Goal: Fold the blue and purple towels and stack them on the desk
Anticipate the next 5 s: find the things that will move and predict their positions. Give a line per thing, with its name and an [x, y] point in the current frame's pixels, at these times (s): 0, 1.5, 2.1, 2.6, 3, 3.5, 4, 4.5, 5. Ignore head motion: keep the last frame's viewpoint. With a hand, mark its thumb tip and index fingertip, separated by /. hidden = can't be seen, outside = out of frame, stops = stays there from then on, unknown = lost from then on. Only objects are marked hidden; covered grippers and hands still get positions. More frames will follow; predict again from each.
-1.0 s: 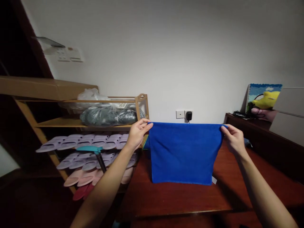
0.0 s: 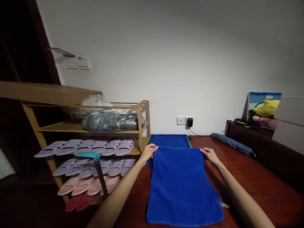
royal blue towel: [181, 184] [179, 180] [180, 180] [180, 181] [179, 177] [179, 179] [179, 180] [179, 181] [181, 186]
left hand: [159, 147]/[156, 149] [162, 209]/[170, 188] [148, 204]/[159, 202] [146, 207]/[155, 204] [148, 202]/[152, 206] [154, 200]/[152, 199] [147, 207]/[154, 196] [146, 207]/[156, 193] [151, 198]/[152, 192]
right hand: [200, 149]/[203, 154] [204, 198]/[196, 181] [212, 208]/[207, 195] [217, 219]/[209, 201] [218, 207]/[208, 197] [218, 203]/[210, 193] [211, 197]/[208, 188] [211, 195]/[207, 185] [214, 191]/[210, 187]

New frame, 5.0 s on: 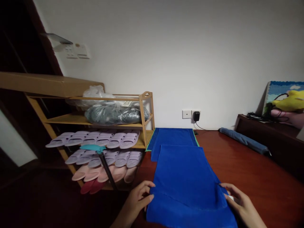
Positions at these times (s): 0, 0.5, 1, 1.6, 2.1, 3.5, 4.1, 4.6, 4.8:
royal blue towel: [187, 185] [186, 187] [186, 187] [186, 190] [187, 189] [184, 182] [183, 176] [186, 180] [186, 188]
left hand: [155, 197]/[155, 190] [150, 214]/[159, 205] [153, 207]/[157, 211] [150, 204]/[156, 204] [157, 199]/[156, 207] [175, 160]/[171, 149] [164, 150]/[165, 147] [164, 146]/[161, 145] [162, 146]/[160, 145]
right hand: [224, 193]/[218, 187] [225, 217]/[215, 204] [221, 217]/[211, 198] [230, 208]/[219, 195] [229, 191]/[220, 182] [190, 154]/[192, 146] [199, 150]/[198, 148] [201, 148]/[202, 148] [202, 146]/[205, 148]

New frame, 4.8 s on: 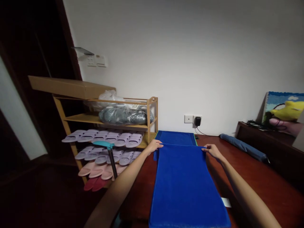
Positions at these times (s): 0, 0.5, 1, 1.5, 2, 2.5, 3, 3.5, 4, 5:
royal blue towel: [185, 186] [181, 176] [179, 160] [178, 144] [177, 147] [175, 150] [176, 147] [179, 146] stops
gray-blue towel with white lettering: [243, 147] [243, 147] [243, 147] [243, 147] [243, 147] [243, 147] [243, 147] [243, 147] [239, 143] [226, 173]
left hand: [165, 146]/[163, 145] [161, 137]/[158, 138] [159, 129]/[158, 129] [161, 119]/[159, 120] [162, 127]/[162, 125] [165, 135]/[163, 129] [171, 140]/[169, 136] [174, 154]/[172, 147] [173, 154]/[172, 147] [173, 154]/[173, 150]
right hand: [202, 149]/[205, 150] [201, 140]/[203, 143] [202, 133]/[202, 132] [198, 121]/[200, 122] [192, 129]/[192, 127] [184, 138]/[187, 132] [185, 142]/[185, 138] [205, 157]/[202, 151] [249, 152]/[253, 147] [221, 196]/[231, 190]

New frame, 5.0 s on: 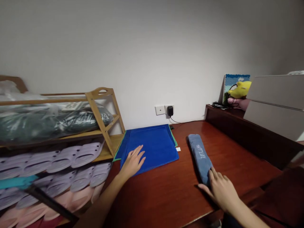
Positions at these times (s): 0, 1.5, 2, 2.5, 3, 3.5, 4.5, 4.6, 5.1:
gray-blue towel with white lettering: [201, 159] [163, 200] [164, 196] [168, 206] [150, 196] [151, 201] [162, 195] [163, 195] [169, 190]
left hand: [145, 157]/[146, 152] [117, 214]/[130, 196] [127, 189]/[129, 182] [139, 182]/[139, 165] [150, 150]/[156, 141] [143, 186]/[148, 170] [147, 188]/[146, 172] stops
right hand: [199, 185]/[207, 173] [200, 192]/[197, 185] [194, 173]/[194, 173] [205, 204]/[195, 189] [169, 226]/[166, 195] [147, 205]/[141, 182] [170, 208]/[161, 186] [175, 204]/[166, 184] [197, 176]/[192, 165]

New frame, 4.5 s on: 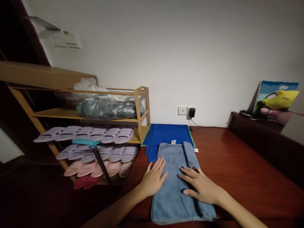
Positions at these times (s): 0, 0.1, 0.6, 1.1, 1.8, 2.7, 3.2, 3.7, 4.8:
gray-blue towel with white lettering: [180, 182] [180, 183] [186, 181] [193, 182] [192, 182] [193, 183] [196, 181] [204, 182] [202, 174]
left hand: [166, 174]/[167, 161] [166, 173]/[167, 161] [167, 173]/[167, 161] [166, 173]/[167, 161] [161, 169]/[156, 172] [166, 183]/[168, 168] [171, 183]/[175, 168] [175, 191]/[178, 173] [160, 147]/[160, 148]
right hand: [187, 193]/[180, 174] [191, 193]/[184, 175] [214, 177]/[209, 166] [231, 182]/[222, 173] [220, 192]/[214, 177] [184, 159]/[183, 160] [222, 159]/[220, 158] [248, 163]/[246, 163] [240, 153]/[240, 154]

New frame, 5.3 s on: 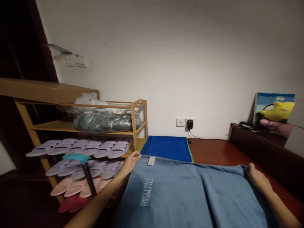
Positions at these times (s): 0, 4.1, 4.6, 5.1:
gray-blue towel with white lettering: [195, 195] [191, 206] stops
right hand: [244, 167]/[247, 170] [235, 170]/[236, 167] [227, 177]/[226, 168] [228, 209]/[221, 186]

